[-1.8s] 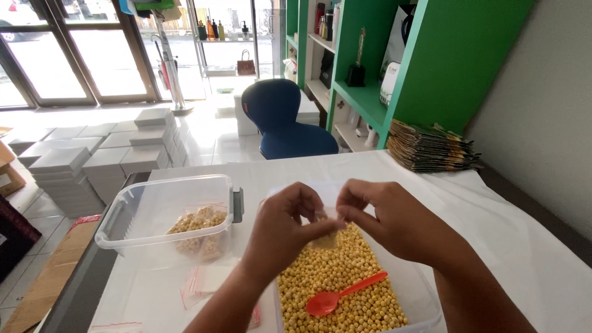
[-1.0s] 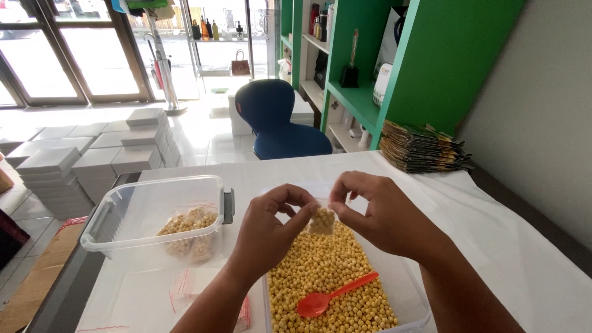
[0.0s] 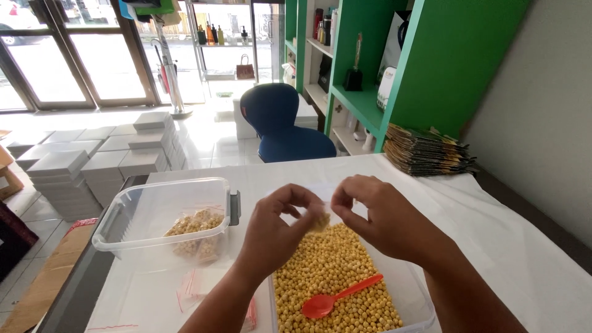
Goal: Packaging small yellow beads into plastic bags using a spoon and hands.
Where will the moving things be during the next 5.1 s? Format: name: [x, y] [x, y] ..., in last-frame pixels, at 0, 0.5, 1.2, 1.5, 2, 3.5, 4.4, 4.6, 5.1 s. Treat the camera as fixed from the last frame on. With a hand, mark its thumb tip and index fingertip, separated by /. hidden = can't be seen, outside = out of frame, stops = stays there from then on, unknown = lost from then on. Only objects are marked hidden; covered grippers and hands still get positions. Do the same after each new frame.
small clear zip bag: [319, 218] [260, 190] [159, 229] stops
small clear zip bag: hidden hidden hidden [189, 327] [190, 293] [319, 225] [320, 228] [324, 231] [326, 228]
left hand: [323, 209]/[319, 207] [253, 166]/[254, 153] [210, 312]/[203, 307] outside [202, 302]/[204, 310] [322, 223]/[317, 243] [317, 222]/[312, 232] [324, 230]/[318, 235] [324, 225]/[318, 234]
right hand: [334, 210]/[336, 215] [336, 214]/[340, 206] [315, 271]/[330, 274] [312, 274]/[324, 277] [315, 266]/[324, 265] [318, 237]/[322, 235] [324, 225]/[327, 230] [321, 231]/[335, 236] [328, 229]/[333, 227]

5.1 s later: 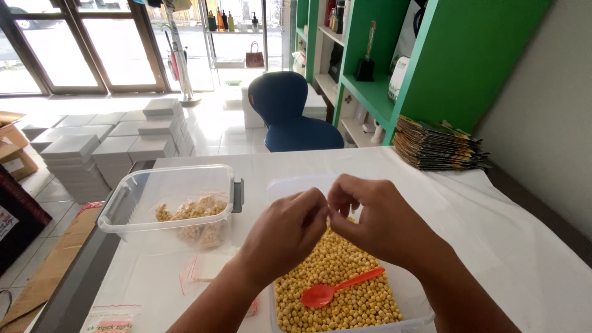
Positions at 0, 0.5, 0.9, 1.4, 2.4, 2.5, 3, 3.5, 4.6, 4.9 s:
red plastic spoon: [339, 286] [339, 286] [339, 286] [339, 286] [333, 247] [333, 267] [344, 256] [378, 211] [360, 239] [332, 287]
small clear zip bag: [328, 217] [333, 204] [328, 206] [326, 211] [321, 199] [321, 200] [325, 203] [323, 221] [324, 204] [310, 190]
left hand: [326, 214]/[320, 222] [341, 228]/[337, 185] [338, 222]/[334, 194] [337, 222]/[335, 203] [332, 208]/[322, 190] [331, 209]/[323, 189] [334, 215]/[325, 191] [343, 236]/[335, 206] [329, 199]/[324, 185] [319, 189]/[314, 175]
right hand: [330, 218]/[335, 216] [329, 201]/[337, 213] [326, 212]/[336, 212] [323, 212]/[338, 209] [353, 246]/[346, 248] [343, 269]/[335, 269] [351, 250]/[351, 258] [381, 211]/[388, 223] [369, 231]/[362, 241] [337, 284]/[339, 290]

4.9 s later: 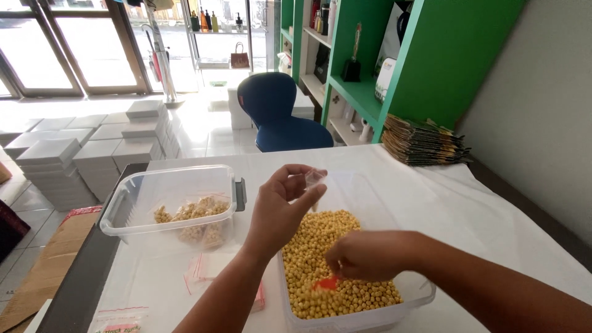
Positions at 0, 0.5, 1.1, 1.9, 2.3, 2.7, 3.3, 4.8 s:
red plastic spoon: [333, 280] [381, 217] [378, 197] [367, 231] [339, 279] [383, 208] [374, 186] [344, 284]
small clear zip bag: [314, 187] [325, 212] [328, 217] [322, 199] [325, 205] [322, 214] [325, 211] [332, 214]
left hand: [323, 185]/[317, 173] [337, 223]/[334, 198] [339, 227]/[336, 202] [335, 199]/[326, 190] [336, 209]/[328, 196] [334, 221]/[333, 202] [335, 215]/[331, 199] [329, 196]/[330, 197]
right hand: [340, 276]/[342, 281] [391, 213]/[386, 220] [385, 198]/[380, 198] [380, 226]/[381, 237] [350, 269]/[352, 274] [390, 208]/[388, 209] [381, 183]/[391, 192] [342, 195]/[345, 202]

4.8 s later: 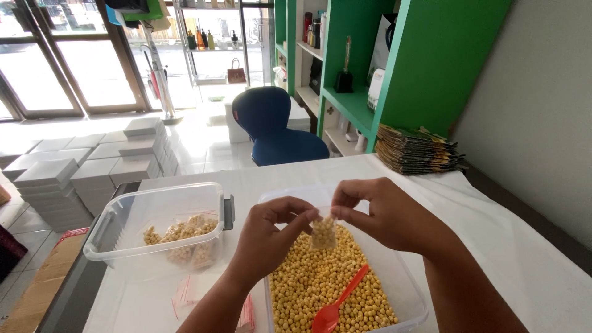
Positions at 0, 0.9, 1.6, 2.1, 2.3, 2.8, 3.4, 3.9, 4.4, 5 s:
small clear zip bag: [323, 230] [322, 235] [317, 227] [321, 230] [322, 237] [274, 206] [212, 242] [172, 265] stops
small clear zip bag: hidden hidden hidden hidden hidden hidden hidden hidden outside [299, 220]
left hand: [317, 213]/[319, 214] [319, 221]/[316, 219] [313, 213]/[311, 216] [319, 217]/[314, 219] [323, 221]/[316, 223] [263, 186]/[269, 191] [146, 232]/[134, 212] outside/[196, 330] outside [289, 217]/[295, 218]
right hand: [330, 211]/[334, 218] [318, 221]/[323, 226] [330, 215]/[330, 220] [327, 216]/[330, 222] [319, 222]/[327, 230] [327, 229]/[333, 236] [325, 240]/[330, 244] [307, 265]/[319, 269] [307, 269]/[317, 271] [307, 230]/[309, 221]

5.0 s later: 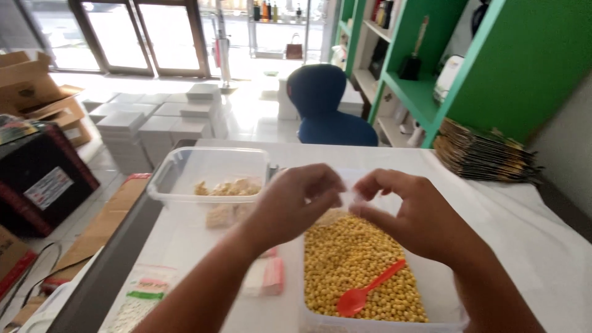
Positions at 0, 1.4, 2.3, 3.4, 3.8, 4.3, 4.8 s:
small clear zip bag: [346, 197] [361, 205] [360, 196] [363, 198] [359, 196] [362, 198] [364, 206]
left hand: [338, 191]/[343, 193] [363, 195]/[359, 210] [357, 188]/[357, 195] [370, 196]/[356, 217] [360, 186]/[358, 200] [363, 197]/[358, 208] [358, 208]/[356, 219]
right hand: [353, 208]/[356, 200] [353, 208]/[362, 217] [363, 193]/[367, 203] [353, 215]/[366, 190] [357, 204]/[368, 181] [362, 196]/[362, 211] [362, 204]/[375, 220]

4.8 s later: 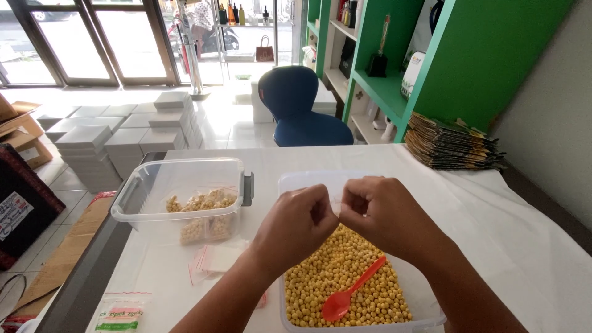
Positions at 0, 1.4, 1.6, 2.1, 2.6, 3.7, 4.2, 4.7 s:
red plastic spoon: [352, 290] [352, 290] [352, 290] [353, 293] [319, 263] [388, 202] [386, 201] [367, 251]
small clear zip bag: [336, 206] [341, 214] [329, 206] [339, 202] [333, 198] [335, 221] [334, 222] [336, 206]
left hand: [330, 209]/[329, 220] [353, 220]/[354, 202] [344, 213]/[346, 190] [352, 213]/[345, 187] [346, 209]/[335, 184] [353, 232]/[346, 210] [352, 232]/[348, 215] [350, 208]/[340, 192]
right hand: [334, 205]/[348, 220] [338, 204]/[362, 216] [334, 197]/[349, 210] [367, 284]/[367, 292] [334, 265]/[326, 269] [396, 198]/[409, 211] [390, 197]/[406, 208] [375, 244]/[375, 250]

